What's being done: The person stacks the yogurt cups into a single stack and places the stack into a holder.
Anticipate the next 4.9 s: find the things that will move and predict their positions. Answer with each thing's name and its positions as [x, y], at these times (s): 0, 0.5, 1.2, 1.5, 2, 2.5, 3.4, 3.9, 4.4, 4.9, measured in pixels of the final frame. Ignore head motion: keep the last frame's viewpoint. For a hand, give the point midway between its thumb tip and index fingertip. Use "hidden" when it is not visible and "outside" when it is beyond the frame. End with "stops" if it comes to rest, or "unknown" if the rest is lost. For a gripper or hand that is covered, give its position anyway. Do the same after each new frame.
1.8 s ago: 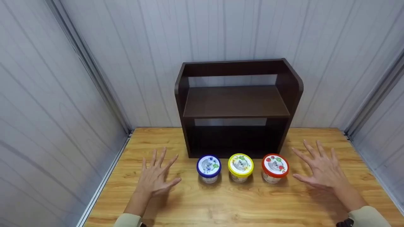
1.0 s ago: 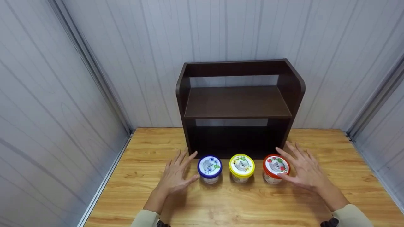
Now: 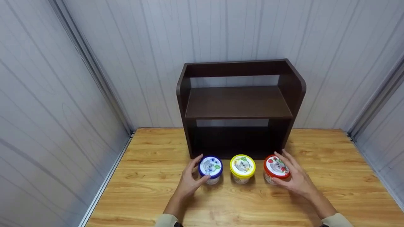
yogurt cup with red lid: [276, 170] [276, 169] [277, 169] [277, 169] [278, 164] [278, 158] [267, 151] [255, 149] [245, 149] [235, 150]
right hand: [271, 165] [272, 163] [272, 164] [273, 164] [274, 160] [274, 154] [262, 147] [250, 146] [240, 146] [231, 147]

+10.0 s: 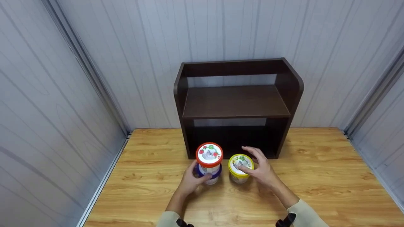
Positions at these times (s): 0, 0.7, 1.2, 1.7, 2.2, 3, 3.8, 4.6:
yogurt cup with yellow lid: [241, 168] [241, 168] [241, 168] [241, 169] [242, 167] [242, 159] [243, 148] [235, 136]
right hand: [238, 156] [238, 163] [237, 166] [237, 166] [238, 165] [239, 157] [240, 145] [232, 135]

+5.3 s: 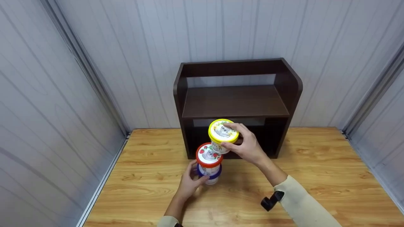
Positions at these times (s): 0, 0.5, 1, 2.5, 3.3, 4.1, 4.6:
yogurt cup with yellow lid: [223, 135] [215, 138] [211, 141] stops
right hand: [220, 133] [213, 135] [208, 139] [218, 139] [222, 153] [219, 164] [216, 166]

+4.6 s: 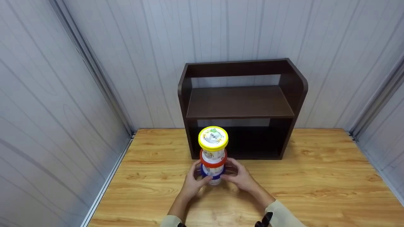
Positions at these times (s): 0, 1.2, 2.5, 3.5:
left hand: [206, 166] [204, 166] [180, 132] [175, 105]

